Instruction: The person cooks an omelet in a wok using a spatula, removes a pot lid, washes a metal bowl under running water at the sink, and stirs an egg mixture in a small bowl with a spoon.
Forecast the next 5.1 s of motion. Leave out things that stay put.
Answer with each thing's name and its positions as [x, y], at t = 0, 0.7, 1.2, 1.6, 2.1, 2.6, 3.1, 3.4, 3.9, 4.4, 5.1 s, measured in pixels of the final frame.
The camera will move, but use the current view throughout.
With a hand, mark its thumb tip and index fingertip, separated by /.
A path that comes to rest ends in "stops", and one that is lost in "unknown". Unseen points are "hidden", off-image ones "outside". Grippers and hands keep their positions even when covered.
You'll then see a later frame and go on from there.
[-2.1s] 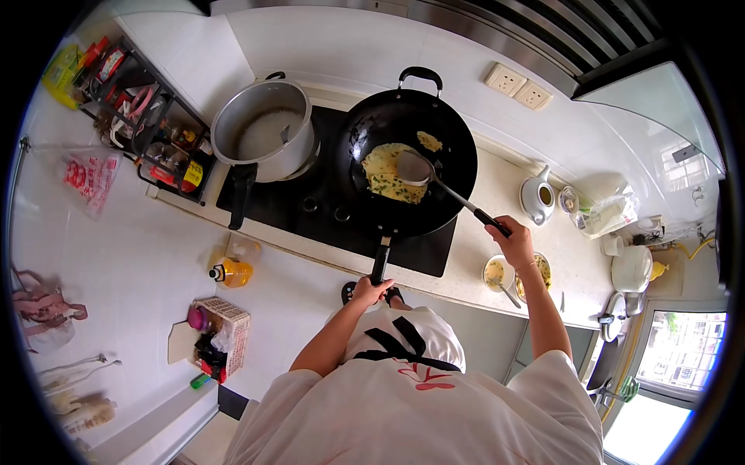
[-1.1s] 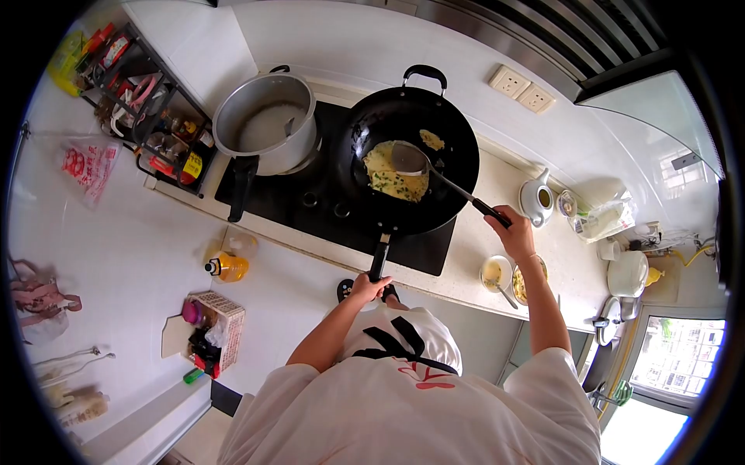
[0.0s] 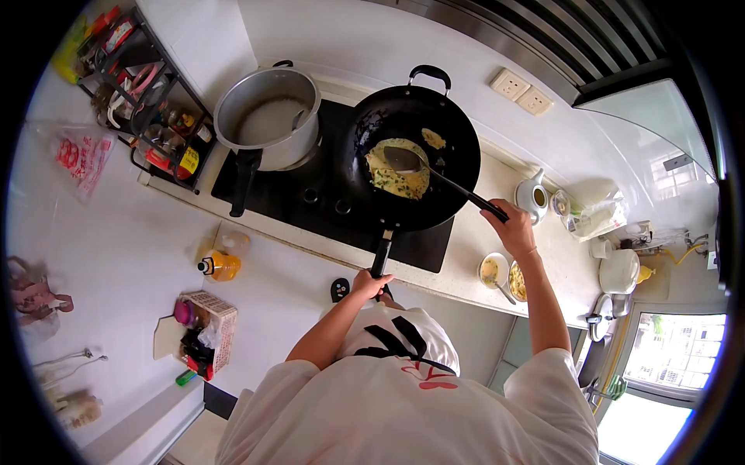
metal spatula with black handle: [443, 179] [406, 180] [396, 200] [410, 202] [391, 190] [385, 201] [403, 220] [462, 193] [468, 193] [463, 193] [462, 177]
yellow omelet with herbs: [397, 170] [397, 169] [395, 168] [394, 170] [396, 170] [395, 170] [392, 174] [396, 176] [396, 176] [403, 176] [414, 156]
left hand: [393, 277]/[382, 285] [393, 275]/[382, 284] [393, 276]/[381, 285] [393, 276]/[382, 284] [392, 276]/[382, 285] [393, 276]/[382, 285] [393, 277]/[382, 284] [392, 277]/[383, 284] [396, 274]/[386, 288] [403, 273]/[390, 290] [411, 271]/[397, 290]
right hand: [487, 213]/[493, 205] [435, 219]/[436, 193] [428, 252]/[424, 219] [447, 265]/[443, 228] [417, 248]/[414, 210] [414, 261]/[409, 224] [445, 274]/[449, 258] [495, 222]/[508, 228] [507, 180]/[519, 187] [503, 192]/[513, 202] [486, 194]/[486, 194]

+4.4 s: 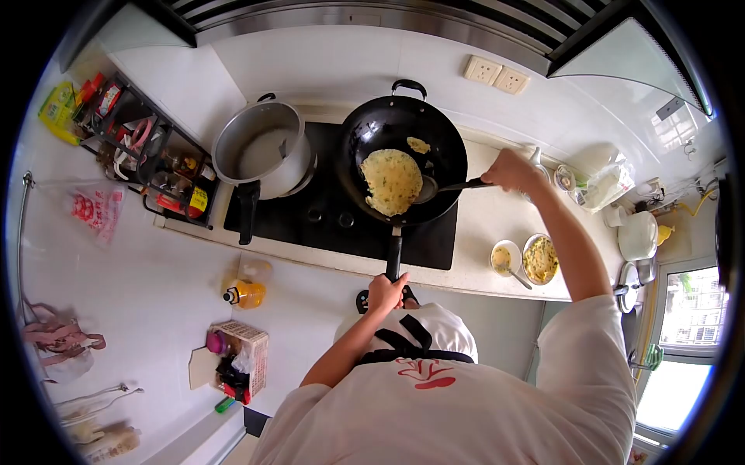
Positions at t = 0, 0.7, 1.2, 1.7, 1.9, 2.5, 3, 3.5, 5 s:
metal spatula with black handle: [449, 187] [448, 172] [469, 149] [443, 205] [432, 212] [407, 197] [423, 195] [429, 194] [416, 187]
yellow omelet with herbs: [392, 181] [399, 161] stops
right hand: [489, 178]/[501, 186] [473, 183]/[475, 183] [501, 181]/[504, 178] [458, 251]/[453, 256] [451, 253]/[453, 259] [432, 230]/[442, 227] [444, 233]/[453, 228] [455, 234]/[462, 235] [440, 217]/[447, 225]

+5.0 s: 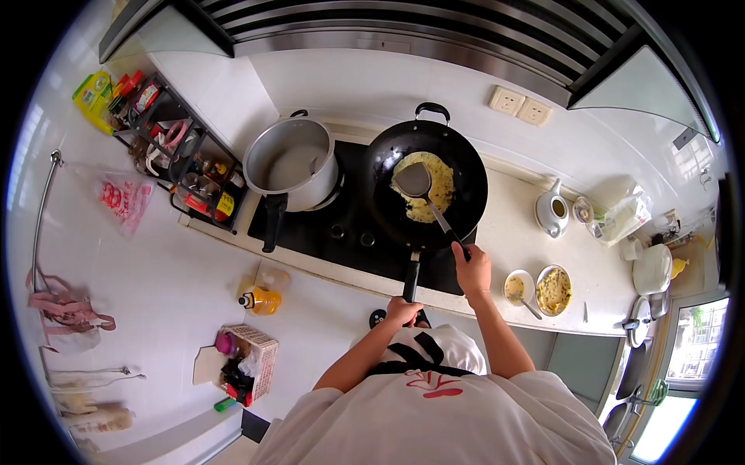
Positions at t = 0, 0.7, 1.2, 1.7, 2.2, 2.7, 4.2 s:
metal spatula with black handle: [436, 213] [445, 234] [442, 223] [454, 242] [447, 236] [447, 212] [448, 219]
right hand: [456, 244]/[463, 251] [466, 261]/[471, 272] [461, 253]/[464, 265] [476, 275]/[478, 289] [472, 276]/[471, 289] [464, 246]/[470, 262] [463, 250]/[470, 268]

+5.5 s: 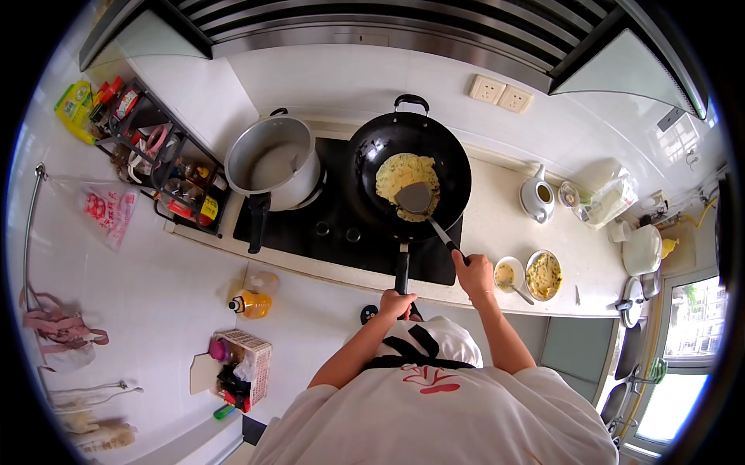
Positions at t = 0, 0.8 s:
metal spatula with black handle: [436, 228] [422, 210]
right hand: [456, 252]/[465, 270] [444, 241]/[451, 259]

